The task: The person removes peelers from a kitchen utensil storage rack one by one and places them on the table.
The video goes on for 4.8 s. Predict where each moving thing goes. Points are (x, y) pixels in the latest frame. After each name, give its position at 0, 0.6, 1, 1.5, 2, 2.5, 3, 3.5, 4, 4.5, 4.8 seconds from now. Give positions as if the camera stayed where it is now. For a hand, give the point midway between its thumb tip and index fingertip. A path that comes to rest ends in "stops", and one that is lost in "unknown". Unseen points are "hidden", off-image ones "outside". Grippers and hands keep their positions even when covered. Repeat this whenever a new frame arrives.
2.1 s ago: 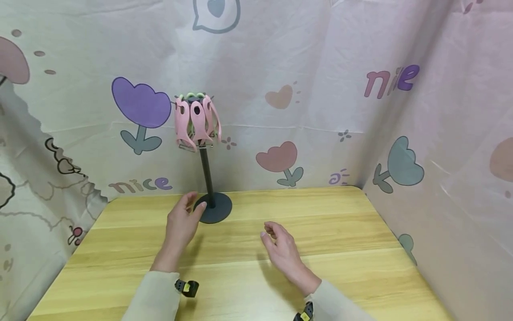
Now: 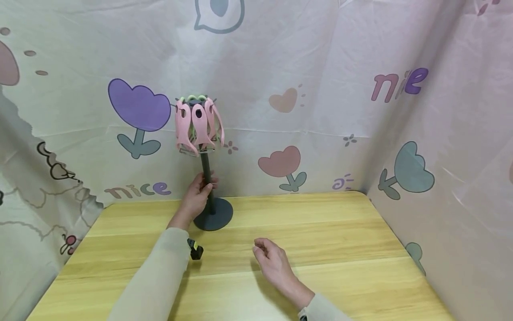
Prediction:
dark utensil rack with hanging peelers: (206, 169) (213, 173) (218, 176) (227, 183) (234, 189) (241, 194) (248, 198) (252, 201) stops
pink Y-shaped peeler: (201, 129) (215, 132) (221, 135) (232, 143) (240, 148) (248, 154) (255, 159) (259, 162) stops
pink Y-shaped peeler: (213, 123) (224, 125) (230, 128) (241, 134) (251, 140) (260, 145) (268, 151) (273, 154) stops
left hand: (206, 179) (212, 184) (218, 188) (228, 197) (235, 203) (242, 209) (248, 214) (251, 218) stops
right hand: (249, 247) (247, 249) (251, 249) (249, 248) (249, 250) (253, 253) (255, 254) (258, 253) (259, 254) (259, 253) (259, 247)

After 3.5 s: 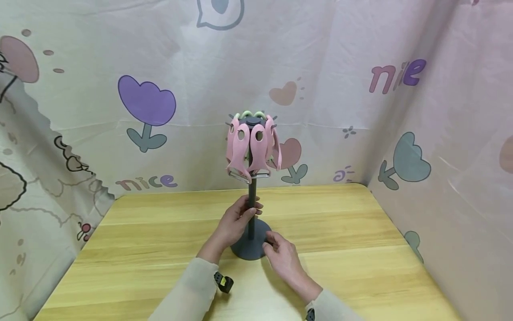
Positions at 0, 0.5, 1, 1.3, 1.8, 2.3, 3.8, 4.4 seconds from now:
right hand: (260, 240) (261, 241) (261, 240) (260, 233) (263, 223) (265, 212) (264, 164) (253, 154)

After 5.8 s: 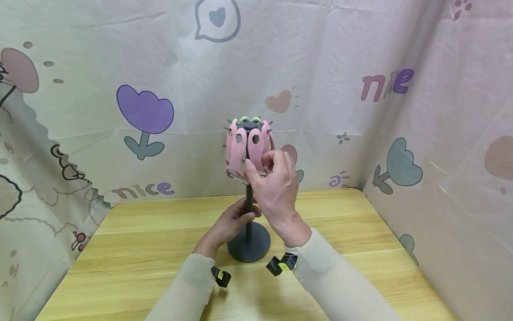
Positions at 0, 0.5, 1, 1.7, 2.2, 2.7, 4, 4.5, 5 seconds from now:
pink Y-shaped peeler: (256, 156) (256, 156) (257, 155) (258, 156) (259, 157) (260, 158) (273, 160) (279, 162) (286, 167)
right hand: (250, 162) (251, 162) (252, 161) (253, 161) (253, 162) (254, 164) (266, 168) (272, 170) (280, 172)

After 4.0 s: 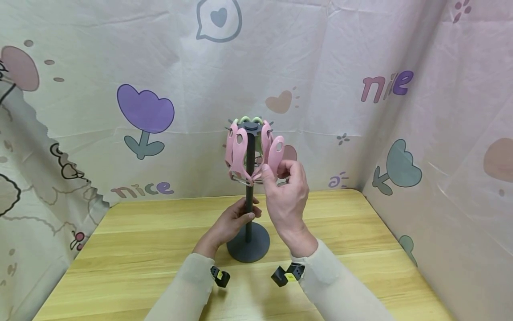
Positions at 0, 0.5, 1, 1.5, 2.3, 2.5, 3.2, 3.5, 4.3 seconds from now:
pink Y-shaped peeler: (273, 160) (280, 162) (286, 167) (294, 177) (292, 196) (288, 201) (280, 211) (278, 216) (280, 220)
right hand: (267, 168) (272, 170) (280, 172) (289, 181) (287, 200) (285, 205) (276, 215) (275, 219) (277, 223)

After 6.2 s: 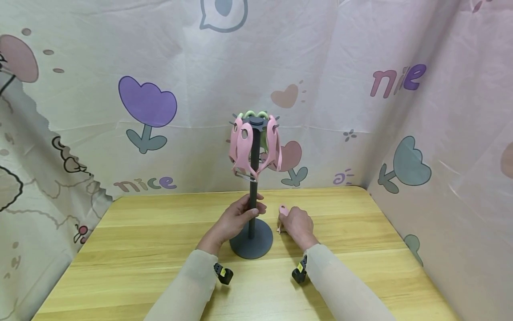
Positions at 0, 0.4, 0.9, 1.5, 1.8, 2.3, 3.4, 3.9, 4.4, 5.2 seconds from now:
right hand: (281, 221) (281, 217) (284, 207) (286, 187) (286, 173) (283, 165) (272, 157) (266, 153) stops

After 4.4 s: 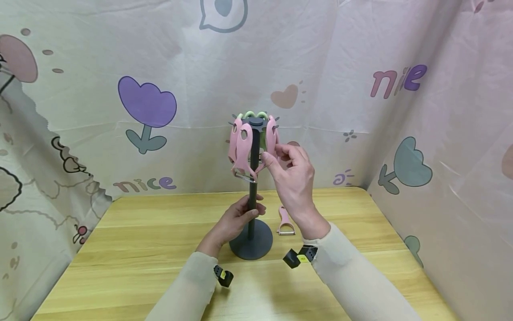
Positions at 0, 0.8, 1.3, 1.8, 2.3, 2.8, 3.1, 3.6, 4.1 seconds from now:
pink Y-shaped peeler: (272, 145) (273, 146) (275, 146) (279, 147) (280, 152) (283, 162) (286, 172) (290, 182) (294, 187)
right hand: (262, 151) (263, 151) (267, 150) (270, 151) (273, 155) (276, 166) (279, 175) (283, 184) (289, 190)

